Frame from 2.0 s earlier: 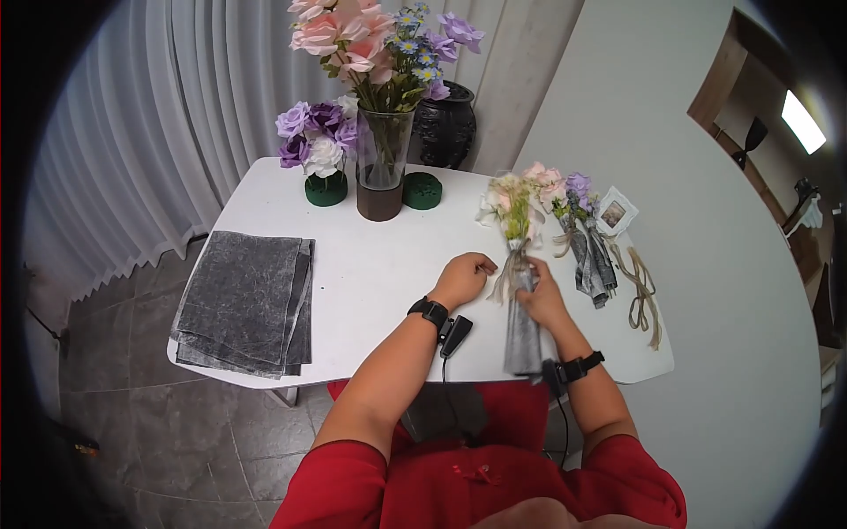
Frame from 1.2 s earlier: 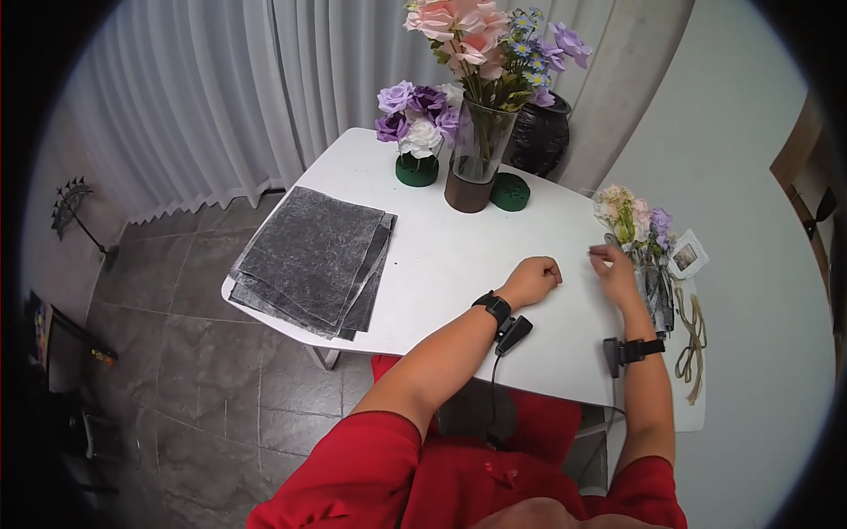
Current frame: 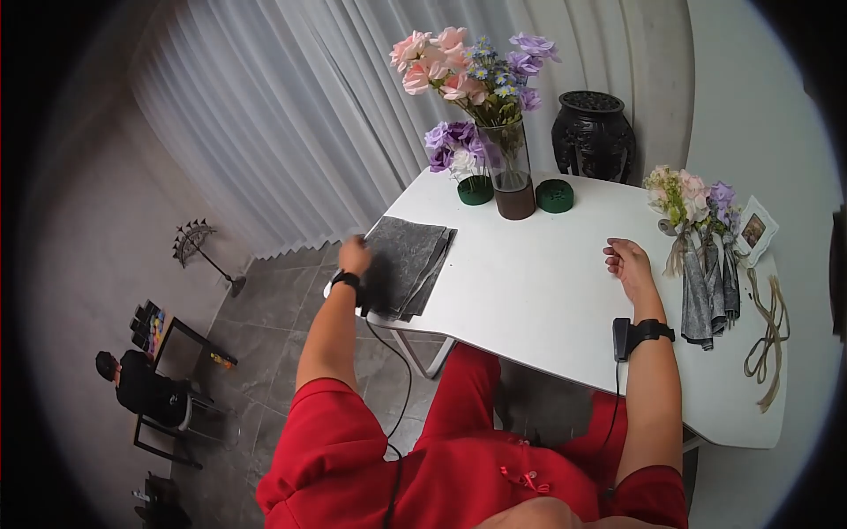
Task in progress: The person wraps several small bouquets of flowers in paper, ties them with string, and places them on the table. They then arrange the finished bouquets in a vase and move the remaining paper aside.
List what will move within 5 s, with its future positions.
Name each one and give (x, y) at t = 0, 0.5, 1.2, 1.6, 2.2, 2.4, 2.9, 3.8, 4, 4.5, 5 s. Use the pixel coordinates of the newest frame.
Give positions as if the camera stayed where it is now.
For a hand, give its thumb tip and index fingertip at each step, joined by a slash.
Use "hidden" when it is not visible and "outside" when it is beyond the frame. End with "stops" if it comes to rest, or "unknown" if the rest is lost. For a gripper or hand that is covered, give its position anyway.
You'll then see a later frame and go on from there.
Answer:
gray wrapping paper sheet: (401, 264) (396, 265) (391, 264) (394, 266) (399, 240) (444, 180) (542, 253) (571, 286) (564, 290) stops
left hand: (367, 245)/(361, 239) (351, 267)/(341, 254) (348, 247)/(344, 237) (353, 255)/(345, 244) (363, 219)/(359, 213) (406, 190)/(406, 181) (492, 250)/(489, 233) (554, 315)/(560, 283) (561, 260)/(562, 245) (542, 242)/(542, 242) (540, 240)/(541, 241)
right hand: (616, 243)/(610, 242) (618, 243)/(611, 240) (617, 244)/(610, 242) (616, 243)/(609, 242) (616, 243)/(609, 241) (624, 239)/(618, 236) (643, 237)/(638, 234) (639, 239)/(633, 235) (638, 244)/(633, 241) (635, 246)/(632, 244) (581, 179)/(582, 183)

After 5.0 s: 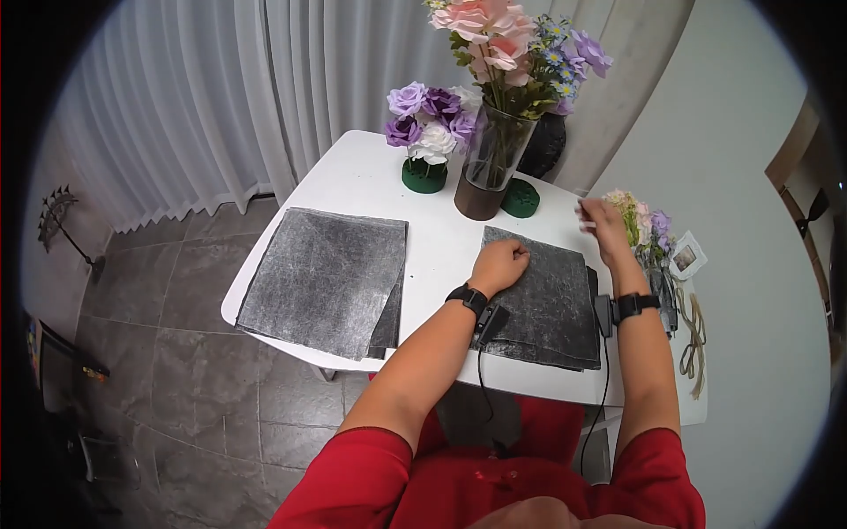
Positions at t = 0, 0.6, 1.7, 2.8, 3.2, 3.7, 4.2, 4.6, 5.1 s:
bouquet of blue daisies and roses: (556, 73) (549, 64) (635, 149) (597, 151) (455, 128) (396, 136) (390, 136) (423, 113) (458, 110)
bunch of pink roses: (492, 42) (492, 42) (492, 42) (492, 42) (492, 42) (493, 48) (640, 28) (687, 133) (636, 254)
left hand: (528, 256)/(523, 255) (527, 255)/(523, 254) (534, 230)/(550, 235) (560, 296)/(568, 277) (508, 219)/(509, 249) (481, 211)/(490, 238) (479, 209)/(491, 234) (491, 213)/(498, 242) (502, 218)/(504, 246)
right hand: (587, 202)/(580, 203) (515, 88)/(517, 85) (628, 140)/(612, 138) (582, 190)/(577, 170) (581, 126)/(546, 104) (476, 87)/(503, 67) outside (678, 165)/(679, 161) (645, 291)/(668, 267)

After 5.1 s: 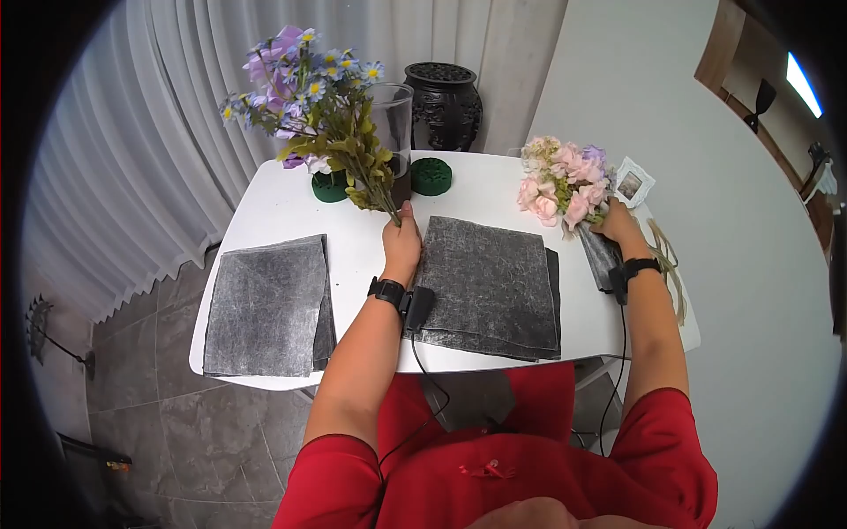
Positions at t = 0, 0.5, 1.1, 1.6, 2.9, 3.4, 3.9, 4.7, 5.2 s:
gray wrapping paper sheet: (486, 287) (486, 287) (486, 287) (486, 287) (486, 287) (508, 302) (510, 323) (525, 315) (525, 315)
bouquet of blue daisies and roses: (328, 116) (336, 109) (417, 103) (443, 147) (514, 108) (562, 144) (496, 207) (491, 224) (492, 221)
left hand: (405, 203)/(417, 229) (421, 205)/(429, 229) (472, 237)/(490, 247) (473, 273)/(481, 259) (497, 263)/(496, 280) (496, 337)/(500, 302) (495, 332)/(497, 301) (453, 305)/(478, 282) (448, 274)/(466, 266)
right hand: (591, 230)/(610, 199) (619, 230)/(621, 223) (475, 157)/(469, 151) (439, 253)/(459, 201) (493, 230)/(479, 228) (570, 259)/(558, 262) (532, 293)/(536, 262) (537, 312)/(532, 284) (534, 311)/(529, 284)

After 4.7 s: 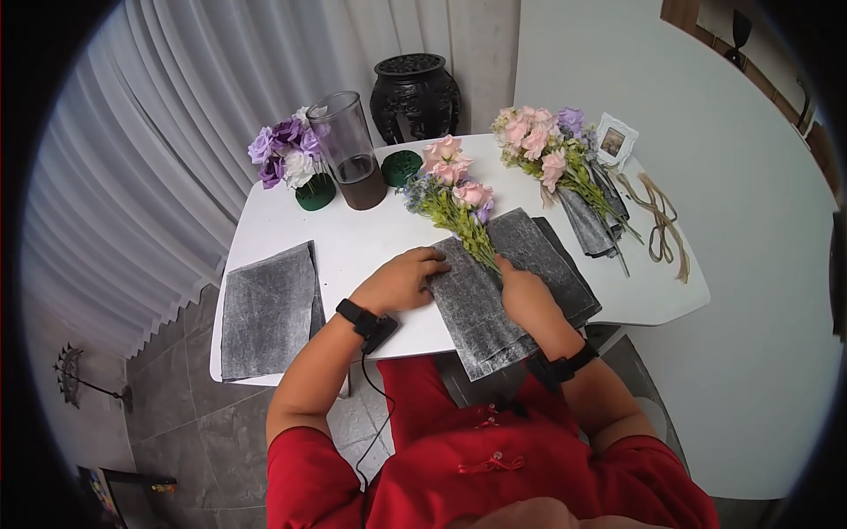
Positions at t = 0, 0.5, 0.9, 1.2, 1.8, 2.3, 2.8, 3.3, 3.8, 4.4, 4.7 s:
gray wrapping paper sheet: (503, 291) (503, 291) (496, 288) (496, 288) (495, 285) (524, 256) (531, 263) (537, 267) (551, 261) (527, 280) (525, 284)
bouquet of blue daisies and roses: (454, 205) (455, 202) (456, 195) (454, 198) (455, 194) (452, 185) (460, 183) (450, 184) (448, 185) (422, 217) (419, 219)
left hand: (426, 288)/(448, 263) (419, 260)/(436, 250) (415, 268)/(438, 258) (419, 266)/(444, 254) (440, 243)/(435, 247) (482, 214)/(484, 220) (477, 234)/(489, 228) (476, 237)/(492, 225) (477, 238)/(491, 229) (468, 263)/(476, 254) (467, 272)/(481, 261)
right hand: (513, 286)/(506, 258) (510, 284)/(504, 258) (511, 273)/(503, 241) (506, 275)/(501, 248) (509, 274)/(500, 248) (502, 275)/(498, 254) (516, 276)/(508, 275) (529, 266)/(520, 249) (511, 275)/(515, 249) (521, 262)/(529, 248) (517, 242)/(526, 234)

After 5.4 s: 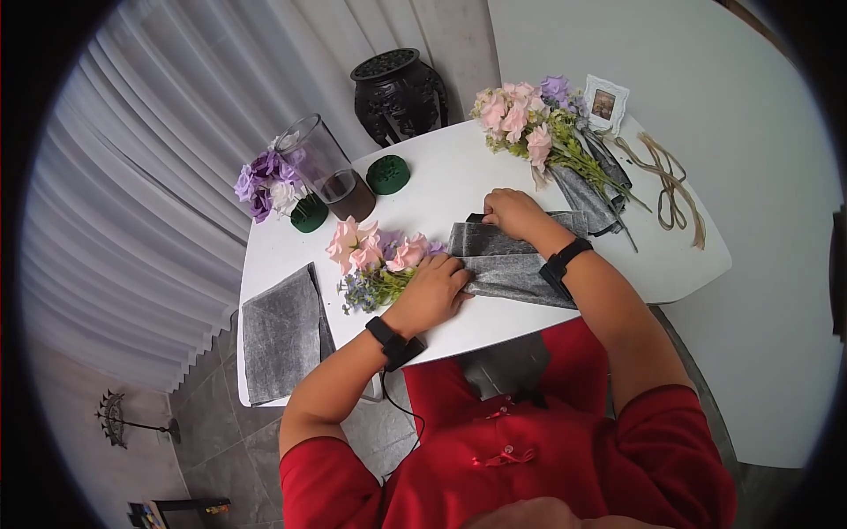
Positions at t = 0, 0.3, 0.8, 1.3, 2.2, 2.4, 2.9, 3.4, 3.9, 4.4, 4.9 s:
gray wrapping paper sheet: (513, 262) (532, 248) (522, 250) (524, 244) (533, 243) (532, 242) (529, 237) (508, 236) (507, 234) (502, 225) (502, 223)
bouquet of blue daisies and roses: (384, 271) (379, 270) (376, 263) (373, 246) (379, 241) (391, 244) (389, 221) (384, 217) (392, 221) (390, 219) (382, 213)
left hand: (467, 296)/(468, 276) (467, 291)/(466, 274) (466, 283)/(460, 265) (473, 262)/(451, 253) (476, 256)/(463, 242) (471, 265)/(472, 260) (465, 247)/(469, 240) (468, 241)/(463, 231) (471, 248)/(469, 237) (478, 231)/(472, 223) (484, 226)/(474, 215)
right hand: (488, 220)/(492, 212) (484, 267)/(480, 248) (505, 289)/(500, 275) (518, 273)/(529, 263) (499, 271)/(493, 266) (501, 267)/(494, 264) (508, 264)/(501, 252) (510, 244)/(501, 236) (509, 237)/(505, 226) (517, 231)/(512, 225) (512, 222)/(509, 216)

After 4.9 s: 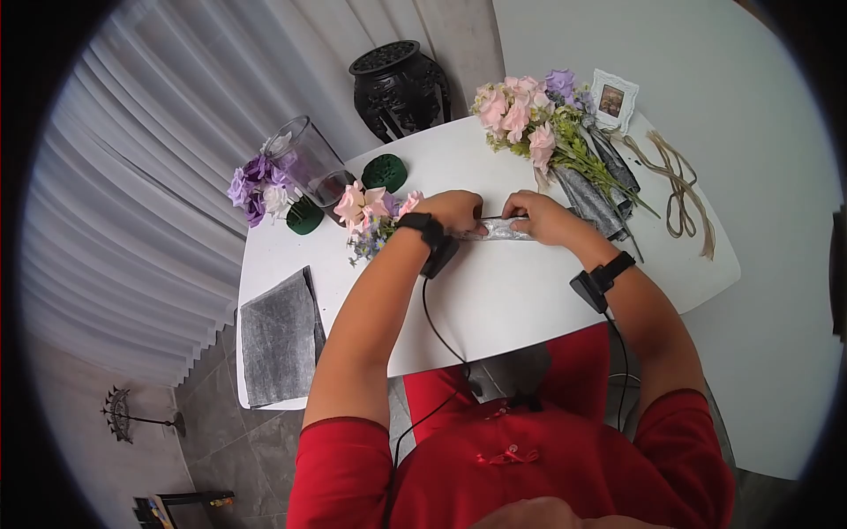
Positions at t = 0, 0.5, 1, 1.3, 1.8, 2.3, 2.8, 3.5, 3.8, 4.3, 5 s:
gray wrapping paper sheet: (502, 229) (501, 226) (496, 250) (502, 275) (471, 261) (465, 285) (452, 270) (431, 268) stops
bouquet of blue daisies and roses: (376, 218) (379, 214) (405, 198) (421, 187) (412, 162) (421, 160) (415, 151) (378, 157) (366, 156) (380, 154) (391, 143)
length of jute twine: (679, 188) (679, 188) (679, 188) (679, 188) (679, 188) (679, 188) (664, 154) (436, 61) (485, 203) (528, 263) (538, 250)
left hand: (482, 232)/(472, 219) (478, 231)/(464, 216) (471, 250)/(478, 265) (467, 239)/(474, 253) (444, 219)/(453, 226) (443, 221)/(449, 227) (428, 213)/(443, 213) (401, 215)/(417, 209) (393, 216)/(411, 207) (403, 221)/(421, 208) (410, 217)/(427, 205)
right hand: (512, 228)/(508, 221) (513, 238)/(512, 222) (506, 258)/(509, 243) (489, 276)/(501, 263) (479, 290)/(478, 252) (586, 287)/(572, 277) (627, 147)/(632, 134) outside (560, 197)/(555, 195) (546, 276)/(562, 224) (510, 219)/(515, 236)

